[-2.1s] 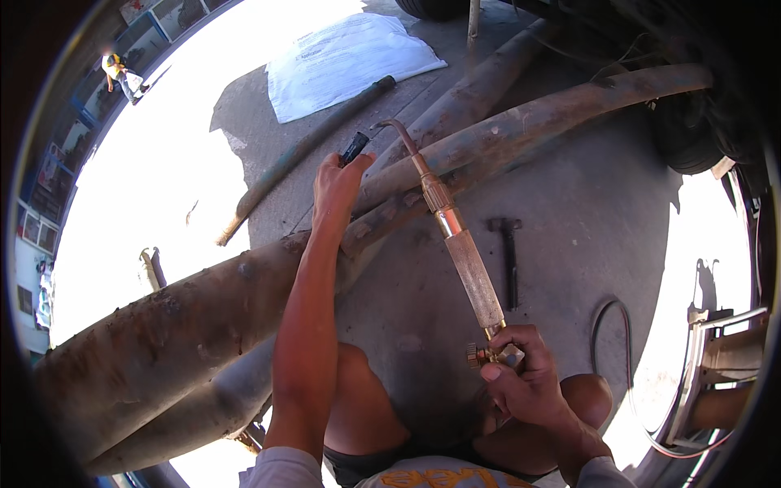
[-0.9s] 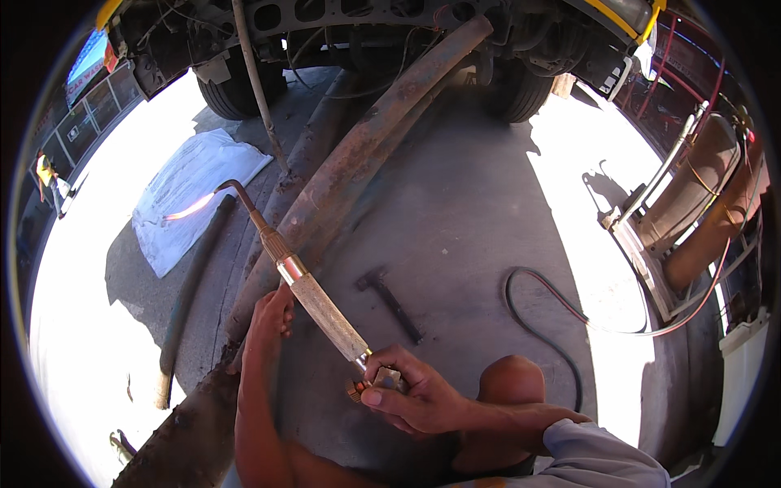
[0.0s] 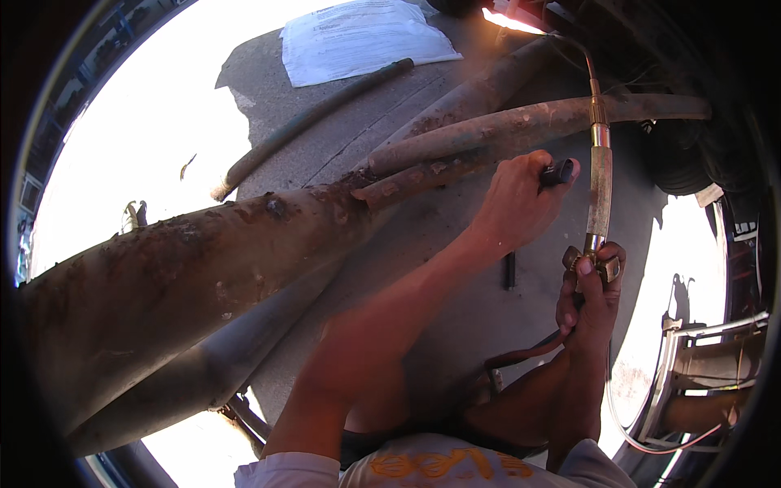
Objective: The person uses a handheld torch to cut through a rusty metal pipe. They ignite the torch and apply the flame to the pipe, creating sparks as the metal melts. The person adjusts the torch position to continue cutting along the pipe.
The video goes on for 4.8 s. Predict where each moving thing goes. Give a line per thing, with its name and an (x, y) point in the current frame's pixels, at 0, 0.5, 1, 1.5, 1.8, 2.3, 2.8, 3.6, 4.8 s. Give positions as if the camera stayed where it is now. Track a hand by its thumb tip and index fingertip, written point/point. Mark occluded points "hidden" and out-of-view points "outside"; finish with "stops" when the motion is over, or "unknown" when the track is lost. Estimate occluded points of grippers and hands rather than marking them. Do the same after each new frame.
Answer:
brass gas cutting torch: (600, 159) (528, 173) (499, 175) (482, 205) (460, 233) (455, 244) stops
black lighter: (556, 173) (564, 204) (547, 191) (529, 211) (500, 234) (483, 239) stops
left hand: (576, 174)/(543, 192) (541, 213)/(540, 184) (515, 200)/(504, 188) (497, 220)/(488, 219) (473, 239)/(466, 240) (467, 244)/(452, 241) (462, 245)/(449, 245) stops
right hand: (585, 257)/(597, 253) (541, 282)/(538, 282) (521, 273)/(525, 278) (499, 288)/(499, 292) (460, 306)/(460, 308) (445, 307)/(444, 307) (439, 310)/(439, 310) (438, 311)/(443, 305) (434, 312)/(437, 312)

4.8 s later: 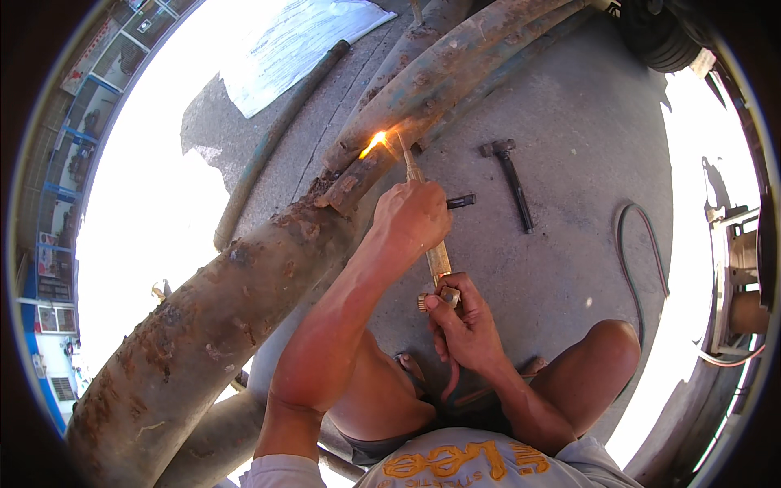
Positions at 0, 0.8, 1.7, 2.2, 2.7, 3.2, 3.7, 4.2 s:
right hand: (427, 299)/(434, 295) (425, 303)/(432, 297) (424, 301)/(432, 296) (422, 301)/(430, 296) (422, 302)/(429, 298) (421, 302)/(429, 299) (414, 310)/(429, 298) (417, 307)/(430, 298)

